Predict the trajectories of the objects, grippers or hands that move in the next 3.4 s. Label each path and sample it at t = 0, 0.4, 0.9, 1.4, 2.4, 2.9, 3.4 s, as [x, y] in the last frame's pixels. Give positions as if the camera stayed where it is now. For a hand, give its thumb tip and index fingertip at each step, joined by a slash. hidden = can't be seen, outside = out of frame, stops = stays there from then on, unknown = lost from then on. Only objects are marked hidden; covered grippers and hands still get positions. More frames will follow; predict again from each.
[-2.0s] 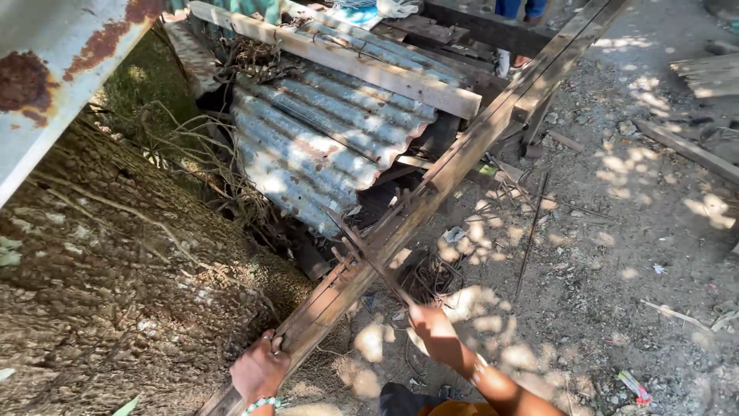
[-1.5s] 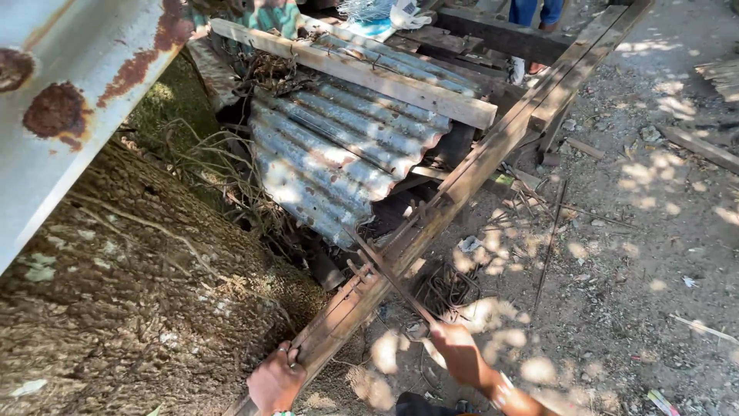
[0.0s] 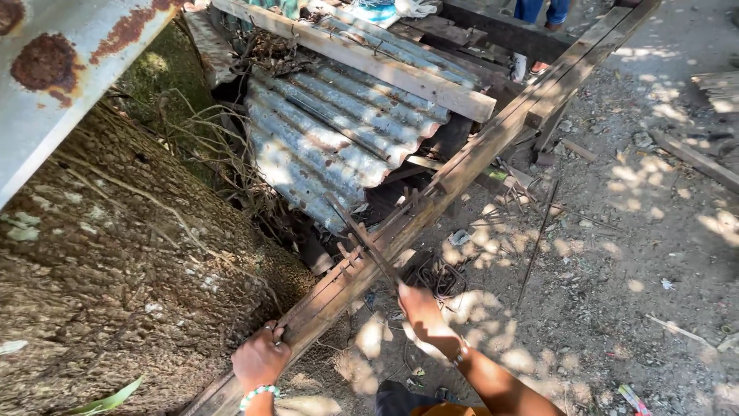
rusty hacksaw: [369, 247] [405, 292] [352, 232] [417, 308] [409, 294] [349, 232] [399, 294]
left hand: [282, 326]/[274, 331] [276, 337]/[276, 342] [279, 332]/[270, 349] [278, 336]/[276, 346] [276, 338]/[273, 353] stops
right hand: [402, 285]/[408, 308] [450, 348]/[457, 375] [379, 271]/[391, 294] [469, 371]/[478, 394] [455, 358]/[468, 379] [375, 271]/[388, 289] [444, 353]/[434, 363]

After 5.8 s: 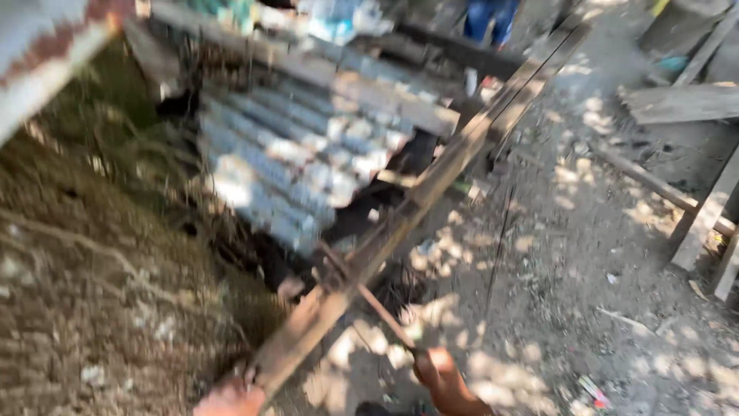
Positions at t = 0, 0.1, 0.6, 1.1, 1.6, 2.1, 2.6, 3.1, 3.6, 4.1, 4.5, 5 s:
rusty hacksaw: [372, 300] [369, 316] [363, 302] [376, 309] [342, 272] [385, 317] [333, 266] [382, 323] [325, 258] [377, 307] [371, 301] [349, 281]
right hand: [419, 360]/[434, 381] [400, 360]/[412, 373] [403, 356]/[412, 377] [418, 358]/[423, 384] [377, 312]/[385, 344] [428, 373]/[440, 395] [362, 305]/[377, 332] [432, 383]/[436, 391] [358, 298]/[374, 327] [415, 360]/[415, 367] [411, 348]/[420, 379] [388, 317]/[389, 344]

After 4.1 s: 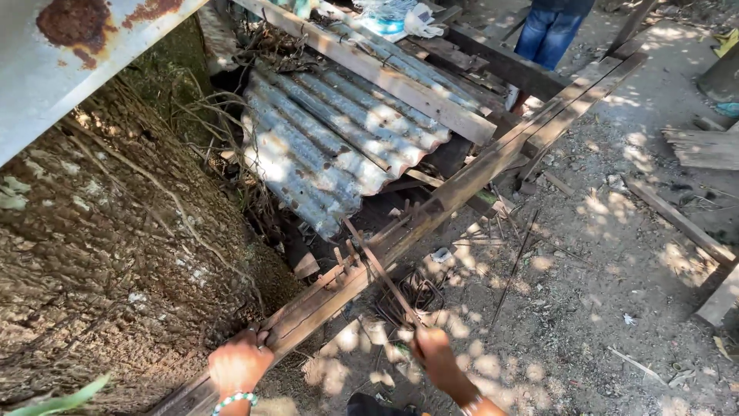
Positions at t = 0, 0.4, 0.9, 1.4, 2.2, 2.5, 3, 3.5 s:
rusty hacksaw: [387, 280] [382, 273] [366, 251] [391, 292] [391, 289] [386, 287] [354, 236] [351, 236]
left hand: [255, 344]/[253, 356] [262, 333]/[256, 350] [263, 334]/[253, 353] [258, 339]/[257, 349] [261, 333]/[260, 331] [264, 330]/[255, 333] [267, 333]/[253, 351] [265, 331]/[252, 343]
right hand: [416, 335]/[414, 342] [414, 324]/[417, 353] [397, 291]/[393, 315] [431, 349]/[419, 353] [431, 348]/[429, 370] [422, 344]/[422, 351] [381, 273]/[388, 299] [379, 274]/[388, 304]

